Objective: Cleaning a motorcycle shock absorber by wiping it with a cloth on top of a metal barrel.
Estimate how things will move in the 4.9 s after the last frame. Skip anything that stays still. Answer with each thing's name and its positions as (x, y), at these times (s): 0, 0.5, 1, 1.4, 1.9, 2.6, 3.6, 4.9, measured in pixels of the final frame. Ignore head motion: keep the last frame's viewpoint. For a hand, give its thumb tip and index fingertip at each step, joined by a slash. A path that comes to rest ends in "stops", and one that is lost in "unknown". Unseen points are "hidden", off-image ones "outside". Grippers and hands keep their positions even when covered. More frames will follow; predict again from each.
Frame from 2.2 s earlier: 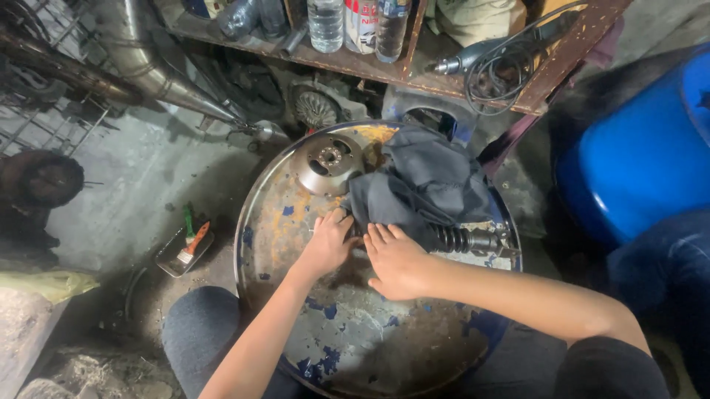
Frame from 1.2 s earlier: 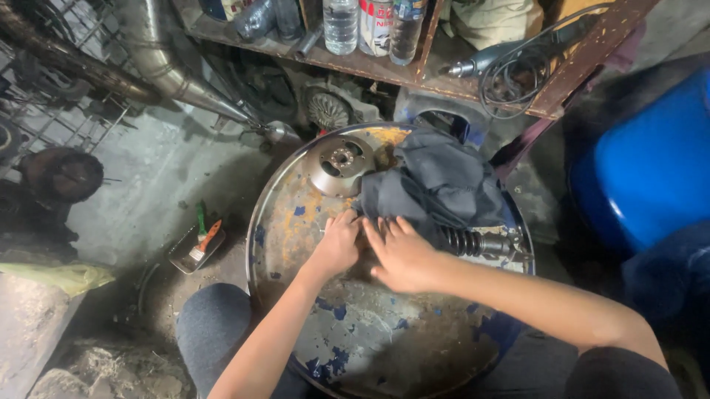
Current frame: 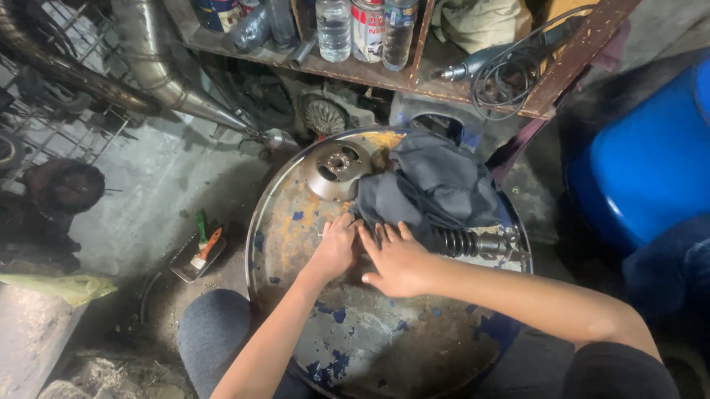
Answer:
right hand: (364, 279)/(361, 228) (362, 287)/(358, 234) (360, 288)/(357, 234) (365, 282)/(360, 228) (364, 287)/(359, 234) (364, 279)/(360, 226) (359, 260)/(363, 210) (356, 286)/(360, 228)

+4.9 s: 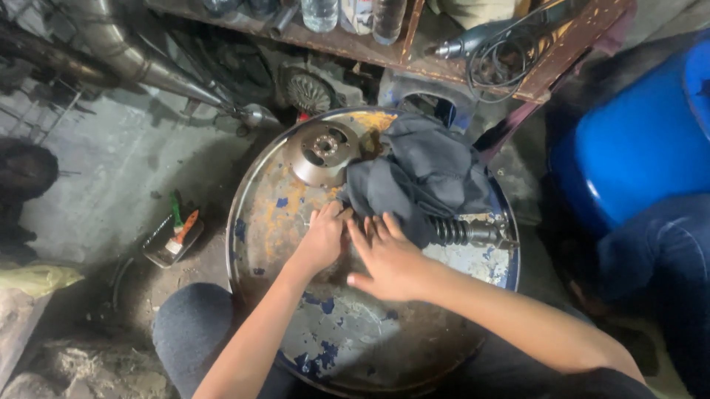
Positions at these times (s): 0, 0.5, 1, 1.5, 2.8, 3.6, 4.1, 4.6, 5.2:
right hand: (347, 285)/(350, 222) (349, 275)/(354, 217) (351, 269)/(357, 215) (355, 284)/(356, 227) (354, 291)/(353, 232) (355, 268)/(358, 215) (353, 290)/(354, 231) (354, 283)/(355, 222) (361, 281)/(359, 224)

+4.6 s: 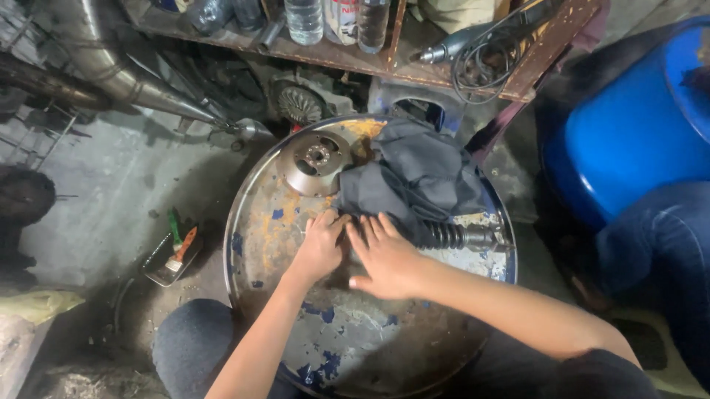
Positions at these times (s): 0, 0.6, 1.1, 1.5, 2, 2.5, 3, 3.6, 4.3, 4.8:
right hand: (350, 289)/(349, 229) (356, 287)/(353, 230) (355, 295)/(349, 235) (353, 282)/(352, 225) (360, 274)/(359, 220) (353, 295)/(348, 236) (355, 278)/(346, 222) (356, 273)/(357, 226) (361, 278)/(358, 234) (365, 263)/(357, 226)

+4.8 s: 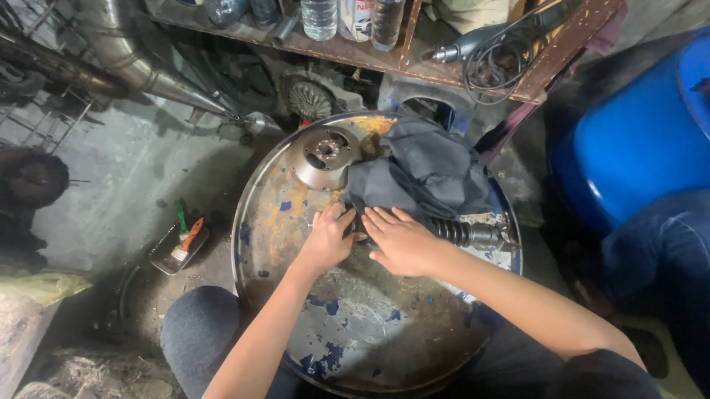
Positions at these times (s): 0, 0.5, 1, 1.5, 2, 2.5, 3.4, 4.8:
right hand: (372, 255)/(364, 219) (371, 277)/(367, 230) (373, 262)/(366, 216) (371, 278)/(367, 232) (382, 266)/(367, 224) (378, 279)/(367, 233) (374, 278)/(367, 231) (371, 278)/(366, 231)

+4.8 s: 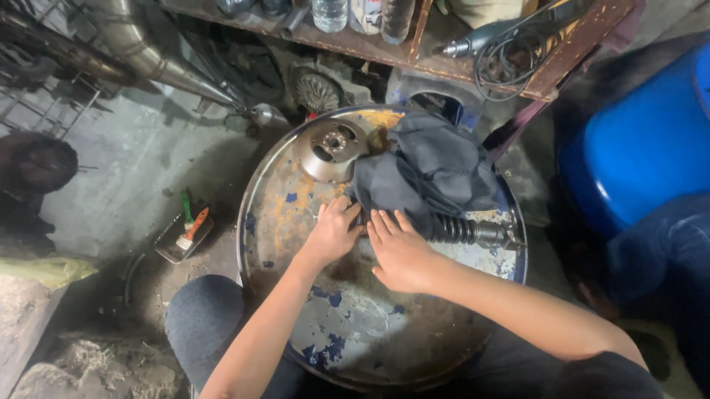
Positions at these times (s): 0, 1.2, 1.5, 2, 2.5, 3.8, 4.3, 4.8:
right hand: (375, 273)/(371, 226) (376, 265)/(370, 219) (379, 258)/(373, 214) (376, 272)/(373, 226) (376, 261)/(371, 216) (380, 266)/(373, 223) (379, 259)/(372, 217) (379, 260)/(372, 218)

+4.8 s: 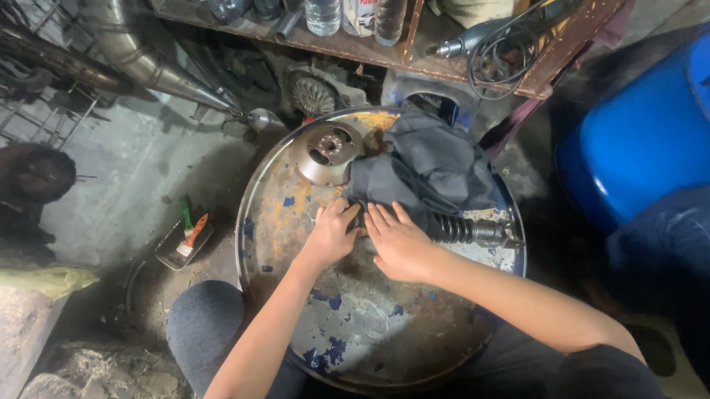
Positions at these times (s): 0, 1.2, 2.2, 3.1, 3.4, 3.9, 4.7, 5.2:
right hand: (376, 261)/(368, 219) (375, 269)/(369, 224) (369, 257)/(369, 216) (362, 248)/(367, 215) (362, 254)/(368, 220) (361, 254)/(367, 218) (359, 261)/(369, 224) (362, 255)/(368, 219)

